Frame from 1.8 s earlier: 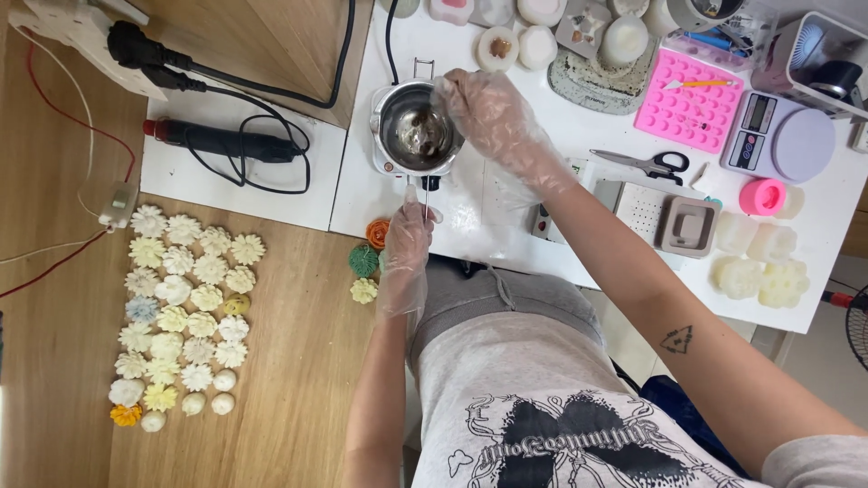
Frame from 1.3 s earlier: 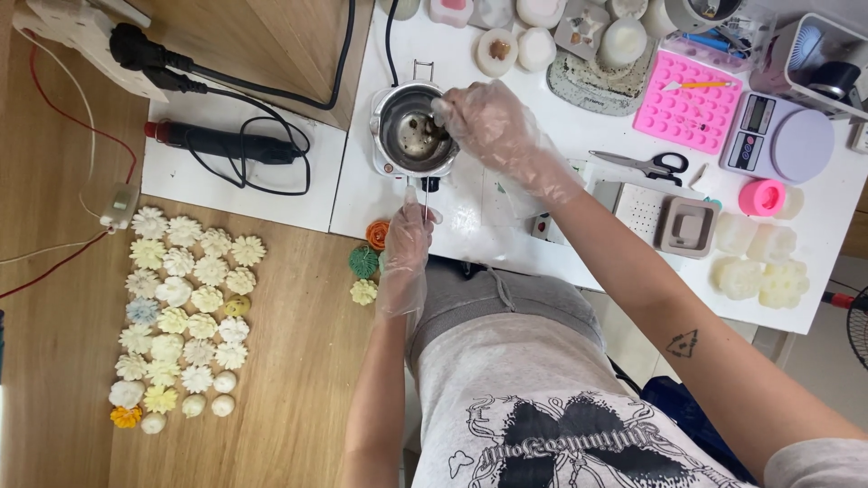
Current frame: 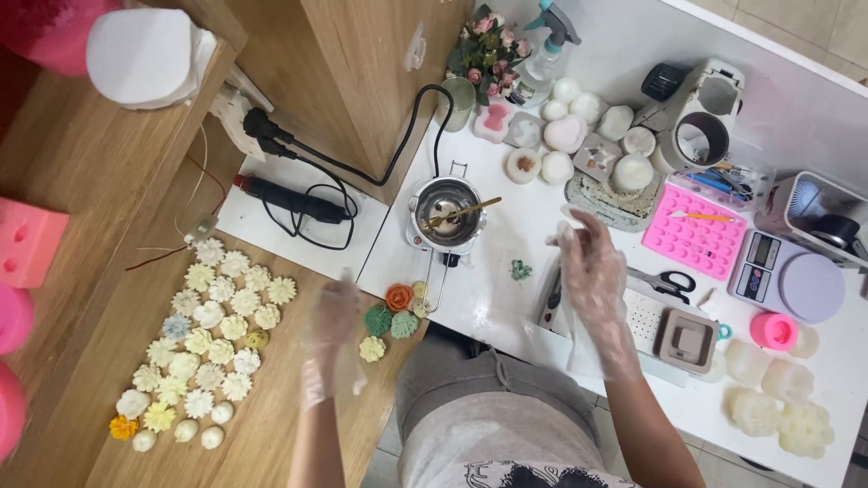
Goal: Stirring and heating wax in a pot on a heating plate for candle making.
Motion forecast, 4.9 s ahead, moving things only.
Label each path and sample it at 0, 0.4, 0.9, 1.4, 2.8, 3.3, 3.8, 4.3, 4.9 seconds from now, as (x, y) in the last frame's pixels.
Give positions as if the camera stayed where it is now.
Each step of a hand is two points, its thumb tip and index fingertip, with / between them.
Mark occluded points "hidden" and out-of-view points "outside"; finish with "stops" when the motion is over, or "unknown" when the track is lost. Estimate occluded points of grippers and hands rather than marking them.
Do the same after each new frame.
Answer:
black heat gun with red nozzle: (290, 199) (290, 199) (308, 177) (304, 259) (574, 164) (624, 181) (567, 214) (553, 233) (539, 258)
left hand: (356, 278)/(347, 289) (327, 209)/(326, 169) (334, 215)/(343, 167) (344, 266)/(299, 250) (293, 202)/(369, 199) (240, 228)/(290, 207) (339, 266)/(445, 262) (464, 284)/(460, 265) (449, 328)/(436, 324)
right hand: (559, 229)/(567, 211) (552, 280)/(549, 266) (534, 275)/(528, 267) (424, 277)/(419, 242) (549, 183)/(596, 118) (658, 159)/(703, 158) (599, 192)/(592, 197) (584, 213)/(581, 221) (570, 245)/(562, 251)

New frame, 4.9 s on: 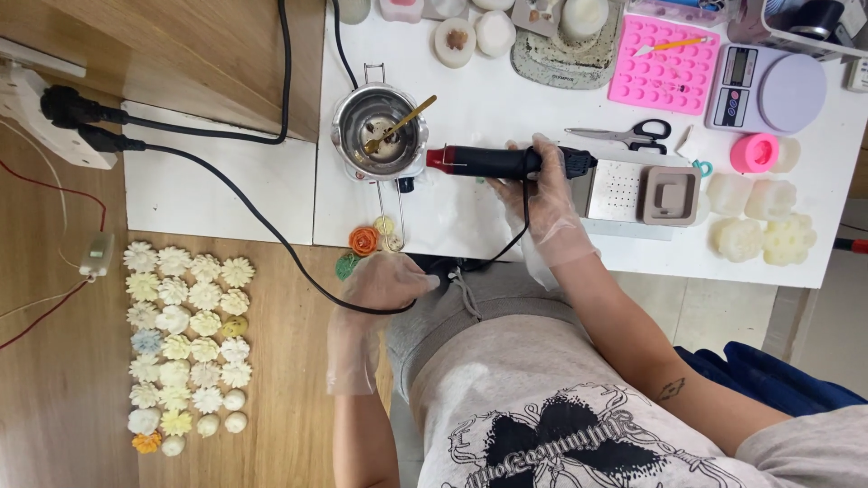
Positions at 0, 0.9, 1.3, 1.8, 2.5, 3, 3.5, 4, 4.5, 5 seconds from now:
black heat gun with red nozzle: (510, 163) (508, 179) (507, 179) (507, 185) (513, 179) (514, 182) (521, 179) (524, 181) (541, 156) (535, 141)
left hand: (433, 282)/(419, 279) (411, 255)/(425, 249) (422, 249)/(410, 248) (422, 258)/(412, 255) (431, 256)/(419, 256) (433, 259)/(422, 257) (433, 257)/(420, 257) (433, 256)/(420, 257) (432, 262)/(427, 260) (436, 256)/(423, 258)
right hand: (539, 138)/(533, 145) (546, 165)/(512, 182) (544, 169)/(511, 187) (541, 172)/(510, 191) (546, 165)/(523, 182) (547, 166)/(524, 182) (550, 166)/(533, 179) (553, 165)/(543, 174) (569, 140)/(564, 139) (561, 115)/(557, 123)

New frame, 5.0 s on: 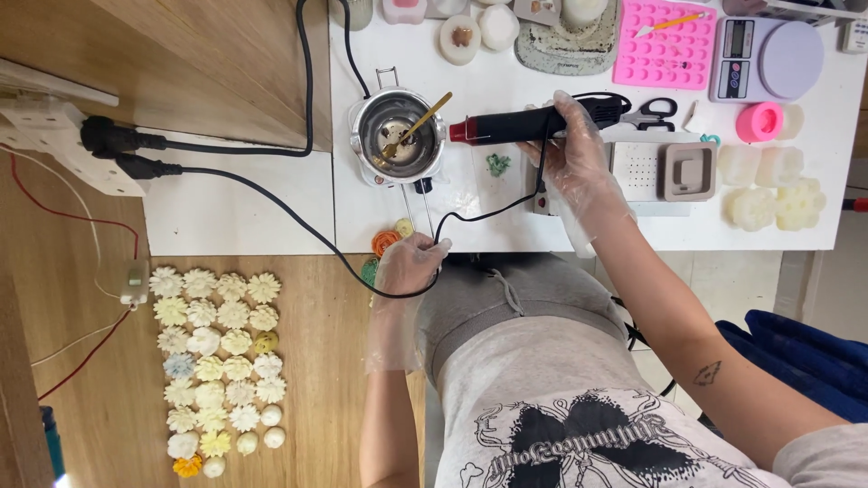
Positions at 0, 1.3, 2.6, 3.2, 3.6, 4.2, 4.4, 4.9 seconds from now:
black heat gun with red nozzle: (534, 123) (537, 86) (538, 95) (543, 83) (532, 83) (498, 94) (482, 95) (475, 93)
left hand: (447, 246)/(433, 250) (455, 242)/(438, 252) (456, 240)/(440, 249) (458, 242)/(443, 250) (465, 223)/(449, 232) (474, 236)/(466, 248) stops
right hand: (559, 95)/(554, 105) (560, 57)/(548, 64) (562, 65)/(549, 71) (561, 64)/(552, 62) (546, 60)/(544, 49) (484, 92)/(504, 61) (459, 101)/(476, 66) (447, 103)/(461, 77)

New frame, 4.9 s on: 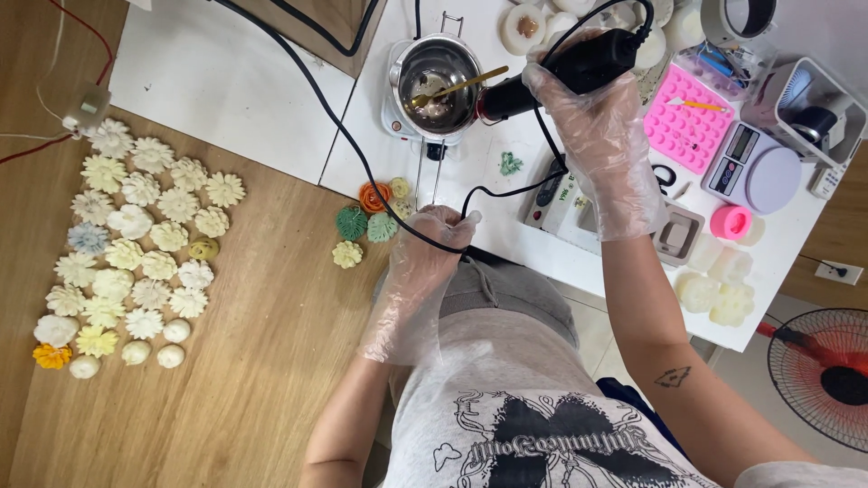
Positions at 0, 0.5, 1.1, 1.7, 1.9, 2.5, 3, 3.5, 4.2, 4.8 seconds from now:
black heat gun with red nozzle: (562, 79) (567, 73) (567, 78) (564, 78) (562, 79) (519, 58) (501, 63) (501, 67) (504, 69) (517, 58)
right hand: (532, 74)/(554, 57) (539, 71)/(573, 40) (540, 75)/(573, 45) (535, 74)/(560, 55) (531, 76)/(556, 59) (510, 22)/(537, 35) (485, 37)/(523, 23) (478, 47)/(513, 25) (484, 51)/(516, 24) (498, 46)/(533, 15)

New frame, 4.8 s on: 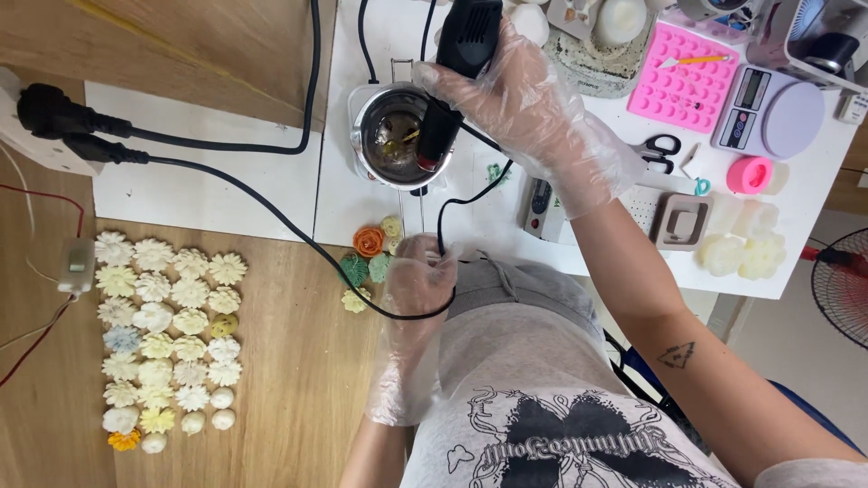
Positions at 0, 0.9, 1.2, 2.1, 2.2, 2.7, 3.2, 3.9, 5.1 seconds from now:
black heat gun with red nozzle: (454, 81) (421, 58) (424, 56) (415, 58) (414, 59) (413, 55) (416, 50) (418, 56) (421, 58)
left hand: (457, 250)/(440, 248) (441, 251)/(439, 243) (444, 252)/(444, 252) (435, 244)/(434, 234) (435, 240)/(430, 225) (437, 238)/(427, 219) stops
right hand: (430, 78)/(460, 29) (388, 71)/outside (390, 66)/outside (386, 70)/(401, 2) (383, 71)/(398, 2) (386, 64)/(404, 1) (388, 57)/(407, 8) (388, 67)/(407, 14) (392, 67)/(414, 16)

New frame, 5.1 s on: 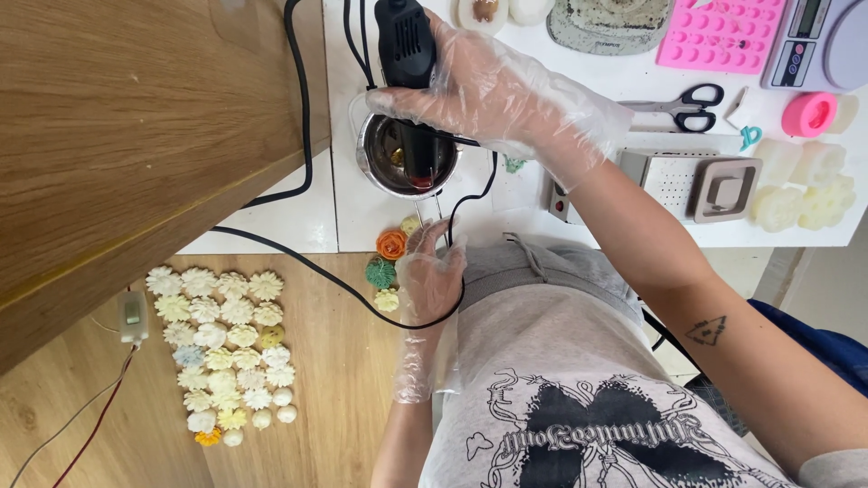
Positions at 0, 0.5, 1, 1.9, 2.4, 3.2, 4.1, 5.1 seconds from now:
black heat gun with red nozzle: (412, 88) (437, 78) (441, 77) (434, 88) (436, 90) (419, 106) (422, 103) (467, 100)
left hand: (459, 245)/(448, 225) (460, 246)/(450, 226) (458, 251)/(458, 240) (458, 247)/(447, 225) stops
right hand: (383, 106)/(400, 44) (411, 91)/(421, 12) (410, 72)/(434, 13) (401, 105)/(428, 18) (401, 109)/(431, 8) (385, 123)/(408, 54) (388, 122)/(414, 53) (443, 96)/(473, 61)

